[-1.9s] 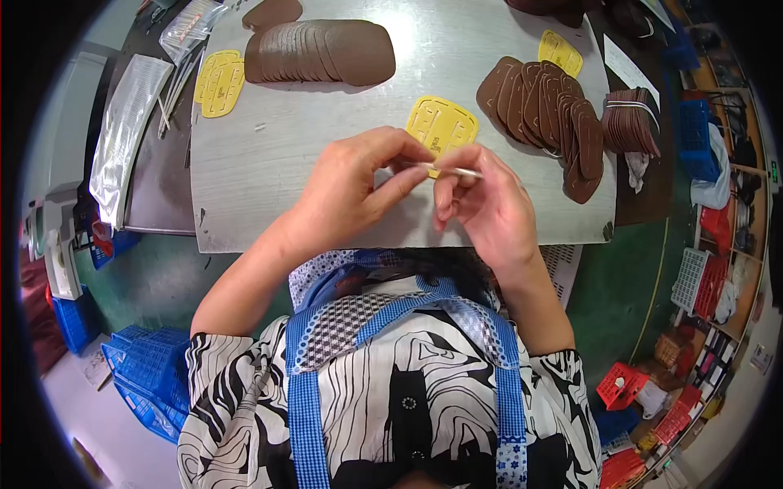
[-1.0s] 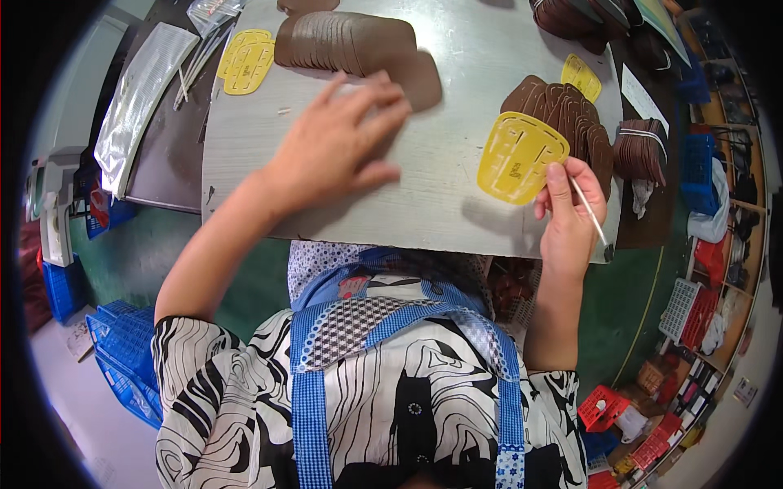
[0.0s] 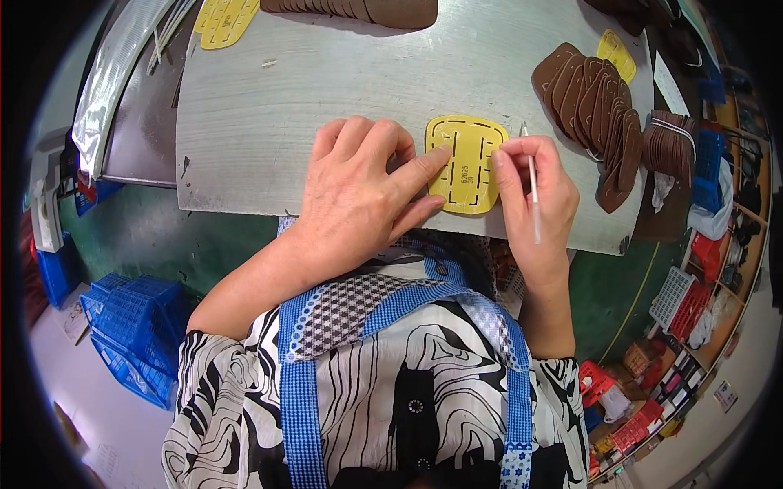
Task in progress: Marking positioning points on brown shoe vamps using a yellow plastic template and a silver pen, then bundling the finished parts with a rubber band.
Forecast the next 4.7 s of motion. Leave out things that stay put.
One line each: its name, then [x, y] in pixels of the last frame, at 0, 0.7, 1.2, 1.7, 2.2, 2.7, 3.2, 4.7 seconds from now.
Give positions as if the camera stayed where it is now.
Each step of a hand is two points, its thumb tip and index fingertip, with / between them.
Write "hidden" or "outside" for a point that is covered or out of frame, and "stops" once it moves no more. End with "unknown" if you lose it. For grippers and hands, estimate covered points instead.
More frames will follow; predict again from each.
silver marking pen: [533, 189] [535, 126] [541, 159] [507, 216] [515, 224] [539, 202] [550, 167] [541, 205]
left hand: [426, 200]/[440, 154] [429, 191]/[440, 158] [431, 190]/[446, 148] [432, 191]/[436, 142] [432, 191]/[436, 142] [425, 191]/[458, 149] [425, 192]/[458, 150] [430, 201]/[456, 160]
right hand: [497, 156]/[510, 149] [501, 116]/[495, 122] [513, 136]/[495, 141] [465, 196]/[466, 196] [471, 207]/[477, 214] [500, 179]/[496, 185] [518, 146]/[508, 153] [504, 171]/[520, 167]

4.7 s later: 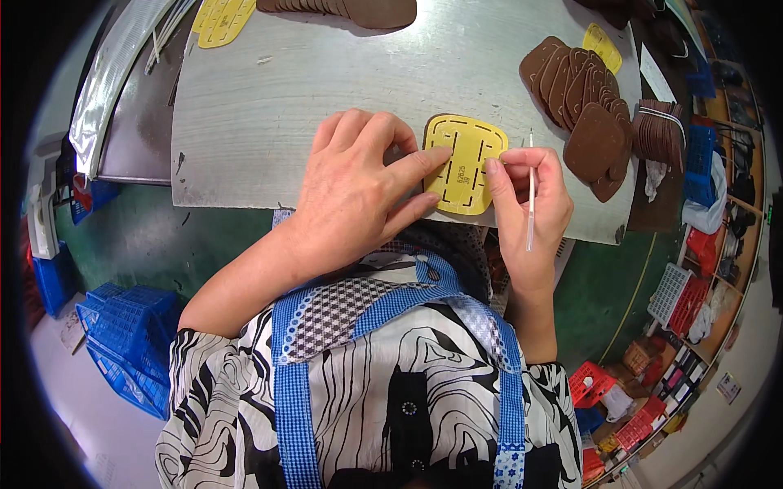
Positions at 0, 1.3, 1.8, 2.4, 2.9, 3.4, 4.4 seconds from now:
silver marking pen: [531, 196] [531, 153] [520, 193] [563, 181] [543, 219] [524, 234] [549, 178]
brown shoe vamp: [382, 9] [382, 9] hidden hidden hidden hidden [452, 131]
left hand: [420, 195]/[444, 153] [420, 192]/[441, 148] [418, 192]/[430, 137] [416, 191]/[451, 143] [414, 191]/[457, 151] [415, 188]/[458, 148] [410, 199]/[435, 164]
right hand: [492, 163]/[508, 160] [498, 133]/[482, 141] [470, 180]/[469, 185] [514, 162]/[500, 172] [495, 204]/[489, 209] [482, 217]/[477, 216] [508, 143]/[513, 134]

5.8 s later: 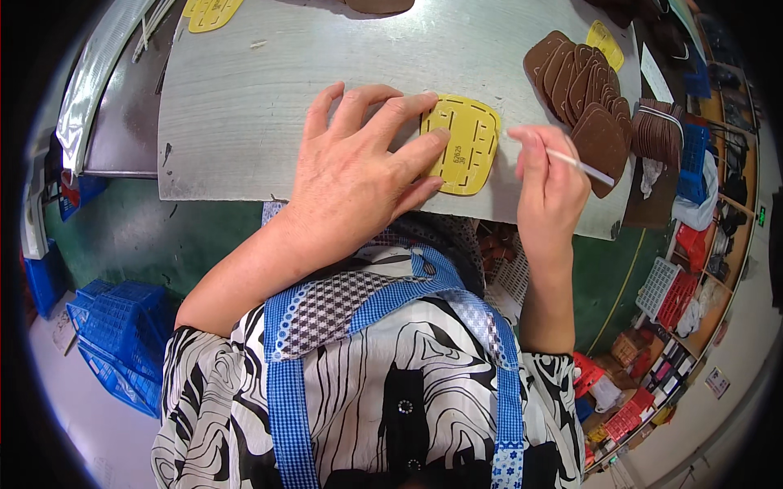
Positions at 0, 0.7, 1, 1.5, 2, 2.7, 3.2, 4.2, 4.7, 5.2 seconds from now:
yellow plastic template: [459, 144] [462, 144] [462, 144] [462, 144] [458, 145] [473, 153] [586, 158] [462, 149] stops
silver marking pen: [558, 155] [501, 199] [522, 136] [553, 145] [563, 184] [532, 167] [630, 215] [555, 150] [541, 121] [529, 139]
brown shoe vamp: [380, 4] [380, 4] [380, 4] [380, 4] [380, 4] [380, 4] [454, 132] hidden hidden hidden
left hand: [425, 178]/[439, 140] [421, 178]/[426, 123] unknown
right hand: [524, 132]/[514, 138] [452, 176]/[456, 178] [477, 119]/[476, 127] [517, 123]/[500, 129] [514, 157]/[499, 163] [527, 138]/[524, 121] [621, 171]/[620, 167] [519, 117]/[537, 101] [495, 107]/[486, 114] [491, 117]/[479, 124]

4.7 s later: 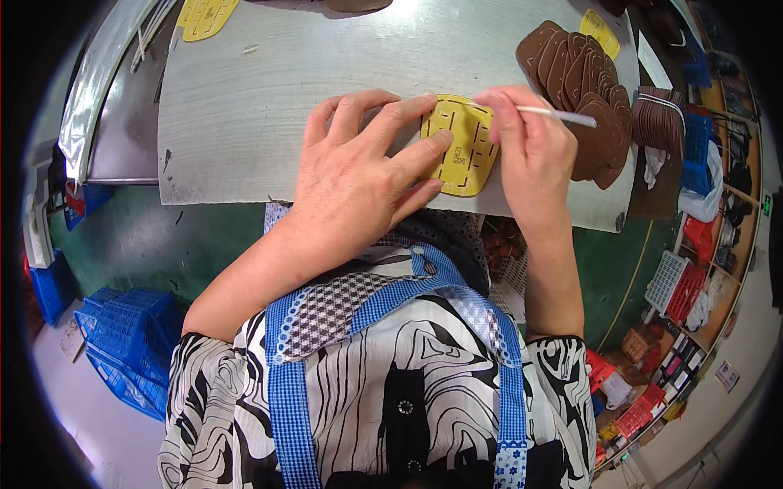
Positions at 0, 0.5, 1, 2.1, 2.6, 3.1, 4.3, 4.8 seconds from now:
yellow plastic template: [459, 144] [457, 144] [461, 143] [459, 143] [457, 143] [539, 124] [460, 143] [462, 143]
silver marking pen: [536, 111] [524, 130] [531, 169] [532, 209] [535, 217] [589, 171] [522, 140] [520, 88]
brown shoe vamp: hidden hidden hidden hidden hidden [529, 133] [593, 135] [593, 135]
left hand: [426, 182]/[440, 143] [427, 181]/[435, 121] [424, 180]/[429, 120] [420, 179]/[453, 136] [416, 178]/[451, 136] [410, 100]/[434, 24] [425, 184]/[442, 135] [429, 180]/[442, 146]
right hand: [488, 100]/[480, 108] [484, 109]/[473, 117] [476, 155]/[473, 161] [490, 189]/[483, 194] [489, 186]/[483, 192] [563, 130]/[580, 131] [488, 116]/[507, 100] [463, 89]/[456, 98]

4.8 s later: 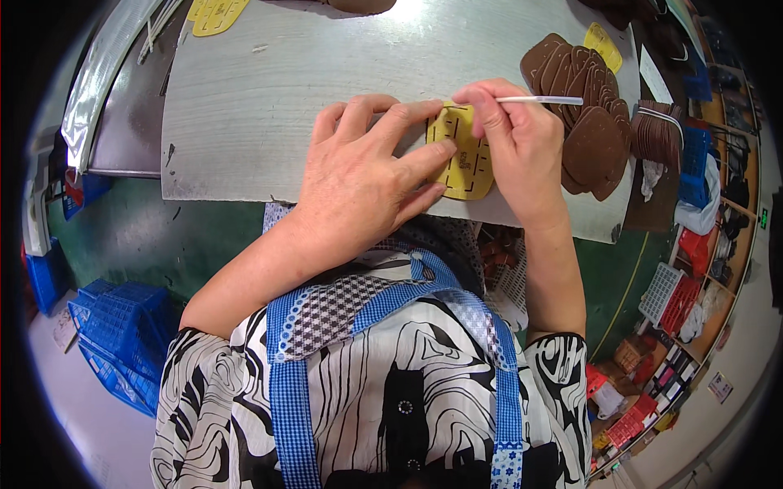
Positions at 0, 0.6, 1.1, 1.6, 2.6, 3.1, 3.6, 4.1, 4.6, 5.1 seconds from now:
yellow plastic template: [462, 150] [462, 150] [464, 148] [465, 147] [465, 148] [463, 149] [473, 143] [613, 159] [456, 151] [454, 149]
silver marking pen: [521, 99] [545, 142] [522, 188] [513, 223] [569, 187] [535, 219] [536, 168] [638, 226] [525, 180] [543, 164]
brown shoe vamp: [363, 4] hidden hidden hidden hidden hidden hidden [436, 100] hidden hidden
left hand: [428, 186]/[443, 153] [428, 181]/[440, 127] [427, 185]/[433, 130] [426, 184]/[435, 129] [423, 179]/[465, 147] [422, 180]/[462, 149] [423, 143]/[464, 85] [389, 193]/[423, 127] [415, 184]/[441, 140] [417, 186]/[440, 136]
right hand: [465, 98]/[458, 107] [490, 123]/[478, 128] [476, 174]/[468, 182] [470, 197]/[465, 203] [512, 163]/[488, 161] [499, 189]/[489, 189] [528, 135]/[533, 117] [638, 176]/[630, 168] [487, 138]/[504, 135] [521, 121]/[527, 110]

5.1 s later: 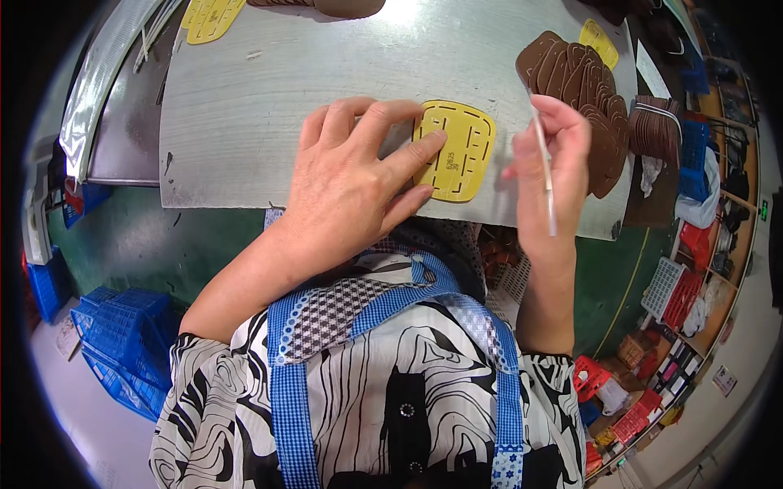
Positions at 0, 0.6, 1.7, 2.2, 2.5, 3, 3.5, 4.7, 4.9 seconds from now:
yellow plastic template: [454, 150] [458, 151] [460, 148] [457, 149] [457, 149] [458, 150] [457, 147] [465, 171] [449, 152]
silver marking pen: [544, 165] [549, 156] [516, 163] [551, 143] [524, 219] [556, 151] [538, 223] [546, 195] [529, 177]
brown shoe vamp: [351, 5] hidden hidden hidden hidden hidden hidden [437, 123] [437, 106]
left hand: [418, 189]/[440, 138] [419, 185]/[442, 146] [421, 185]/[430, 128] [419, 184]/[456, 145] unknown
right hand: [522, 121]/[527, 110] [510, 132]/[499, 136] [468, 144]/[467, 151] [520, 125]/[504, 132] [480, 195]/[479, 199] [514, 129]/[499, 135] [500, 192]/[490, 196] [499, 163]/[515, 147] [487, 137]/[498, 132]

